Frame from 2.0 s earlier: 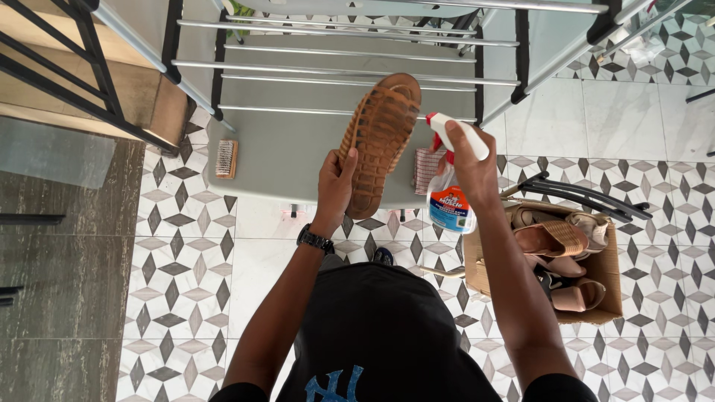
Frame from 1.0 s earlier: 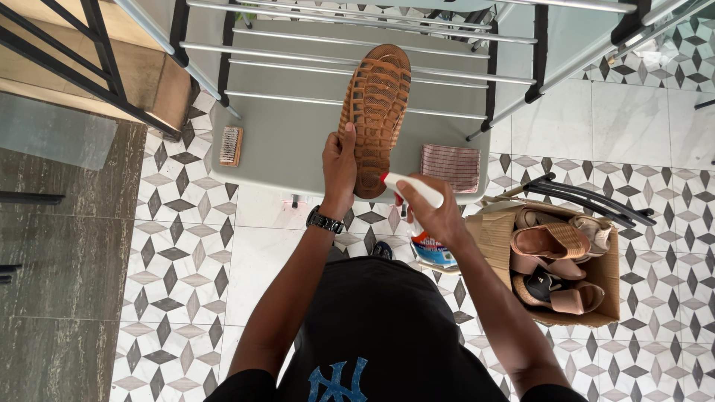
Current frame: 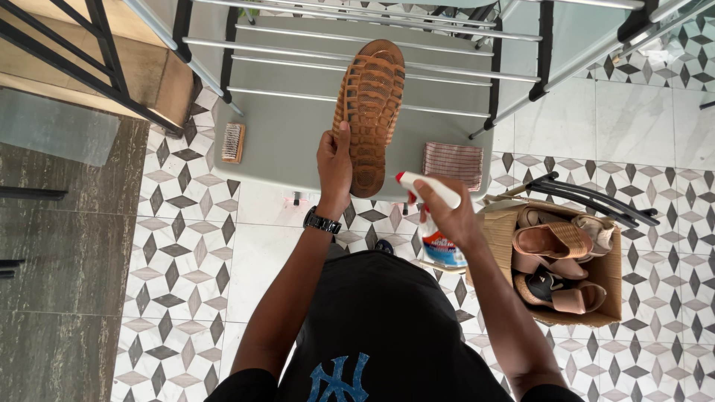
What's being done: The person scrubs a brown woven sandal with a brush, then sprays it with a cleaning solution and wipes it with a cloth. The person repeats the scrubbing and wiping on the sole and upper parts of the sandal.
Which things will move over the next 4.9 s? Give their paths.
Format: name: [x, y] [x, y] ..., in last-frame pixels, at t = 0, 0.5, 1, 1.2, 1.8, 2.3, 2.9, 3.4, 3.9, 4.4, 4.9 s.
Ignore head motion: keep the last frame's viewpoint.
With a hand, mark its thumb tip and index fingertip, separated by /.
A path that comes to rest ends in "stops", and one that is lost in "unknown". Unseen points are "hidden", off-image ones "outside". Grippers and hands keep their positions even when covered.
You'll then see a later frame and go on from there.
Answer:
brown woven sandal: [370, 116] [351, 132] [330, 160] [326, 170] [329, 176] [319, 176] [326, 161] [347, 108] [384, 116] [370, 92] [375, 102]
spray bottle with white and red trigger: [436, 222] [420, 165] [397, 131] [398, 134] [393, 139] [393, 139] [393, 139] hidden hidden hidden hidden
pink striped cloth: [454, 165] [454, 165] [454, 165] [454, 165] [454, 165] [428, 190] [372, 169] [358, 105] [408, 85] [381, 100] [376, 113]
left hand: [343, 126]/[347, 147] [329, 144]/[333, 162] [315, 176]/[317, 179] [312, 185]/[316, 184] [312, 189]/[318, 189] [299, 190]/[313, 184] [296, 185]/[318, 174] [320, 125]/[346, 130] [352, 134]/[374, 139] [335, 118]/[366, 129] [339, 127]/[364, 137]
right hand: [418, 182]/[410, 189] [419, 146]/[425, 138] [396, 127]/[403, 113] [395, 136]/[404, 121] [461, 177]/[472, 143] [453, 190]/[455, 182] [403, 175]/[393, 166] [358, 146]/[350, 114] [397, 113]/[394, 77] [378, 148]/[370, 114] [403, 165]/[400, 132]

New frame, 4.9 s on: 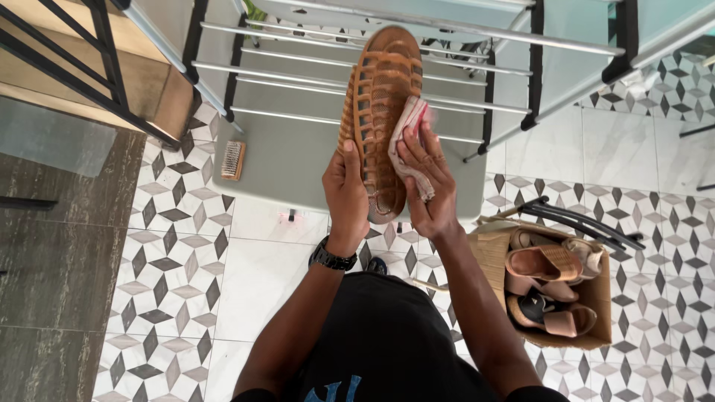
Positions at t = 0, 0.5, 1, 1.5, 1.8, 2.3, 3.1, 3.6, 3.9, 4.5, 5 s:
brown woven sandal: [382, 123] [391, 116] [382, 112] [364, 101] [362, 98] [366, 94] [370, 101] [365, 108] [383, 111] stops
pink striped cloth: [411, 145] [441, 148] [420, 166] [414, 177] [411, 184] [419, 204] [414, 176] [409, 182] [428, 202] [429, 196] [417, 168]
left hand: [347, 146]/[370, 156] [357, 147]/[377, 162] [346, 149]/[369, 159] [328, 147]/[354, 142] [329, 150]/[352, 145] [331, 144]/[357, 140] [332, 141]/[358, 137] [330, 148]/[353, 142] [351, 157]/[368, 154] [348, 154]/[362, 166] [347, 151]/[366, 163]
right hand: [407, 184]/[405, 152] [407, 188]/[391, 166] [396, 208]/[380, 182] [384, 218]/[369, 191] [386, 213]/[371, 190] [385, 217]/[381, 201] [384, 173]/[383, 146] [386, 174]/[385, 150] [396, 170]/[395, 158] [399, 170]/[397, 157] [389, 162]/[386, 148]

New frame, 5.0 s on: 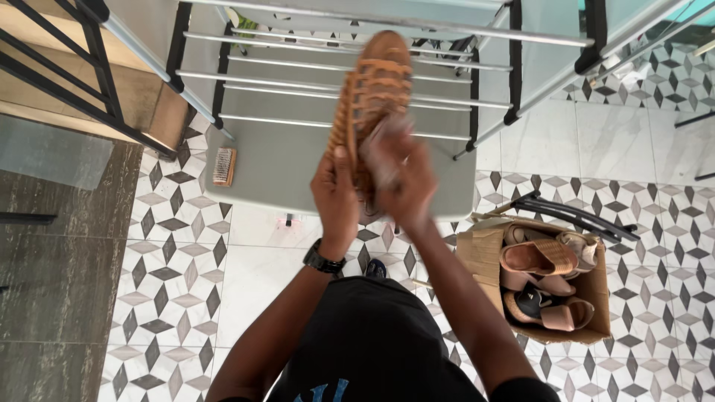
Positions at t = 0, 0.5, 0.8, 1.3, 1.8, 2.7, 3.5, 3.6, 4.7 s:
brown woven sandal: [372, 115] [372, 112] [380, 110] [374, 112] [361, 101] [383, 131] [373, 126] [378, 121] [391, 128]
pink striped cloth: [385, 148] [378, 152] [389, 164] [378, 195] [369, 176] [419, 105] [366, 188] [386, 153] [422, 191]
left hand: [339, 152]/[358, 163] [335, 151]/[355, 162] [339, 150]/[359, 157] [332, 149]/[356, 153] [321, 146]/[343, 151] [349, 161]/[367, 171] [330, 163]/[352, 163] [339, 164]/[358, 170] [357, 169]/[329, 129]
right hand: [381, 161]/[377, 146] [379, 165]/[379, 148] [377, 165]/[385, 151] [353, 215]/[355, 202] [351, 210]/[349, 175] [407, 114]/[412, 79] [350, 198]/[351, 170] [369, 160]/[371, 133] [377, 211]/[421, 153]

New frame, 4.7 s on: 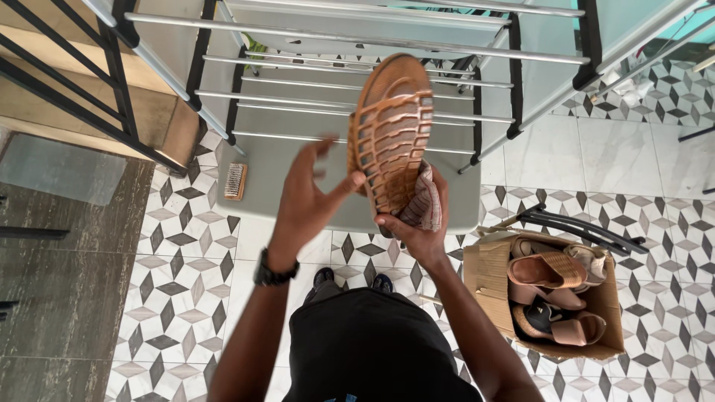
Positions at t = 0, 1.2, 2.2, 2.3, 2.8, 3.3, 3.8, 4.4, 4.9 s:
brown woven sandal: [392, 140] [357, 132] [360, 146] [357, 140] [356, 140] [361, 142] [358, 148] [357, 148] [354, 153]
pink striped cloth: [422, 201] [385, 195] [393, 178] [390, 189] [384, 187] [387, 197] [388, 172] [383, 183] [384, 184]
left hand: [359, 179]/[331, 141] [327, 135]/[351, 131] [335, 155]/[358, 159] [337, 155]/[359, 155] [341, 156]/[361, 149] [339, 158]/[360, 151] [341, 153]/[363, 148] [341, 157]/[363, 148] [339, 167]/[361, 164]
right hand: [378, 220]/[421, 164] [374, 191]/[376, 167] [386, 180]/[389, 157] [378, 185]/[384, 163] [373, 187]/[377, 167] [376, 185]/[368, 179] [376, 184]/[379, 161] [372, 190]/[378, 165] [367, 193]/[376, 166]

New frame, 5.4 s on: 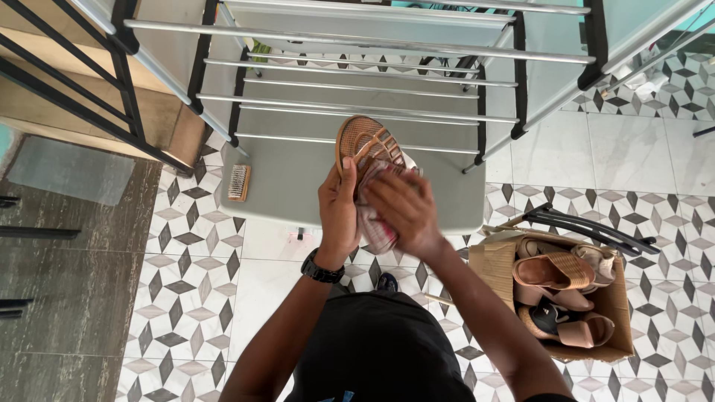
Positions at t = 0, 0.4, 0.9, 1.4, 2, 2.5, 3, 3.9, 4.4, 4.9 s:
brown woven sandal: [368, 153] [364, 155] [370, 153] [370, 154] [359, 151] [355, 152] [358, 155] [362, 154] [376, 170] [361, 165]
pink striped cloth: [382, 205] [388, 186] [384, 202] [386, 203] [385, 184] [381, 185] [406, 183] [408, 192] [394, 192] [369, 200]
left hand: [343, 165]/[367, 164] [350, 169]/[376, 163] [349, 167]/[374, 160] [347, 168]/[372, 162] [345, 165]/[368, 161] [338, 163]/[365, 162] [323, 170]/[345, 171] [333, 161]/[347, 176] [368, 173]/[380, 168] [338, 156]/[366, 161]
right hand: [376, 201]/[372, 185] [374, 193]/[379, 173] [373, 199]/[373, 181] [379, 201]/[373, 185] [376, 192]/[378, 170] [369, 198]/[364, 177] [408, 196]/[409, 162] [395, 210]/[399, 180] [386, 212]/[392, 174] [359, 211]/[348, 192]

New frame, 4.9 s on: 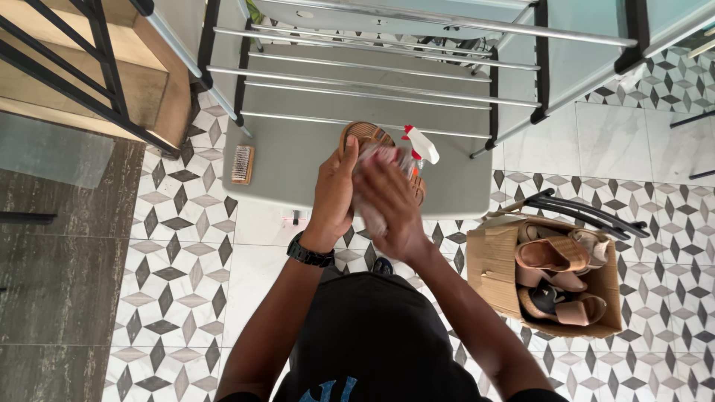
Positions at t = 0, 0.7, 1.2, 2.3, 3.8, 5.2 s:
brown woven sandal: [370, 152] [358, 153] [354, 167] [355, 154] [345, 167] [318, 157]
pink striped cloth: [378, 188] [363, 196] [380, 167] [382, 169] [369, 147] [371, 168]
left hand: [348, 141]/[373, 147] [330, 151]/[358, 155] [336, 153]/[365, 156] [326, 159]/[363, 164] [329, 158]/[361, 146] [263, 152]/[306, 138]
right hand: [368, 199]/[357, 179] [359, 204]/[347, 183] [375, 180]/[368, 158] [364, 201]/[370, 162] [352, 180]/[360, 134] [360, 195]/[359, 161]

